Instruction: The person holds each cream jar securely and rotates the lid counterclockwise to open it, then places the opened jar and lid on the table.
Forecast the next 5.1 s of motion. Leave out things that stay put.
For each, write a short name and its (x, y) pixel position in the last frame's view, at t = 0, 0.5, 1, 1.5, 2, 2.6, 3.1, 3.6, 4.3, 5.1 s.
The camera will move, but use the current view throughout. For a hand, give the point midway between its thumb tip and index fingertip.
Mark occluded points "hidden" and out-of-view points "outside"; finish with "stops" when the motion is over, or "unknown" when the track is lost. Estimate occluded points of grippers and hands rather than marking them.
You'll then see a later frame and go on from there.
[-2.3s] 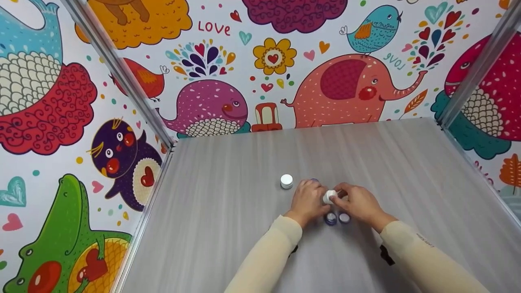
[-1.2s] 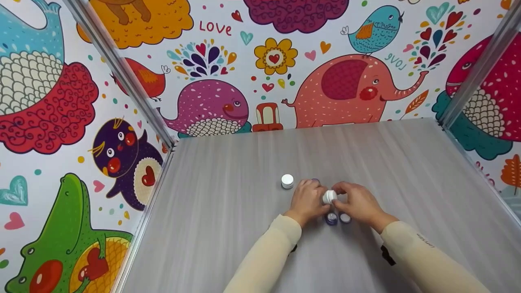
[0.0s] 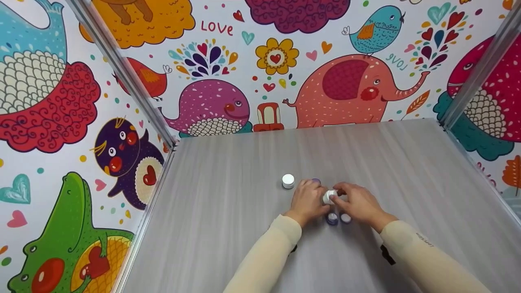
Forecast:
white jar lid: (332, 196) (333, 196) (333, 195) (340, 193) (343, 194) (348, 194) stops
right hand: (332, 197) (333, 200) (333, 199) (339, 198) (343, 201) (348, 198) (347, 199) (349, 202) stops

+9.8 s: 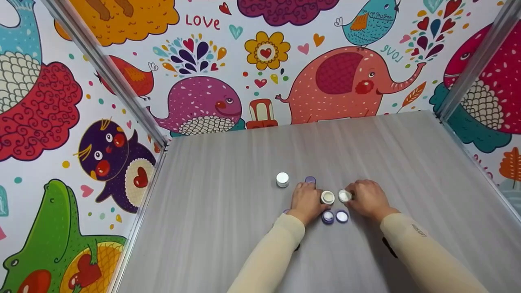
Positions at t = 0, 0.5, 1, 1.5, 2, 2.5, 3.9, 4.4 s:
left hand: (324, 205) (324, 205) (323, 206) (317, 205) (304, 189) (305, 188) stops

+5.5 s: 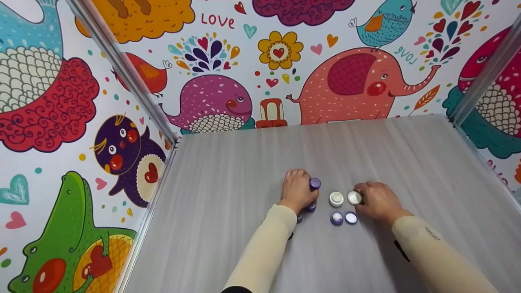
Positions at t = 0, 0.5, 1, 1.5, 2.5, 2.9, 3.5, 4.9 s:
left hand: (312, 188) (311, 190) (312, 194) (313, 197) stops
right hand: (357, 201) (359, 195) (326, 191) (318, 195) (322, 195) stops

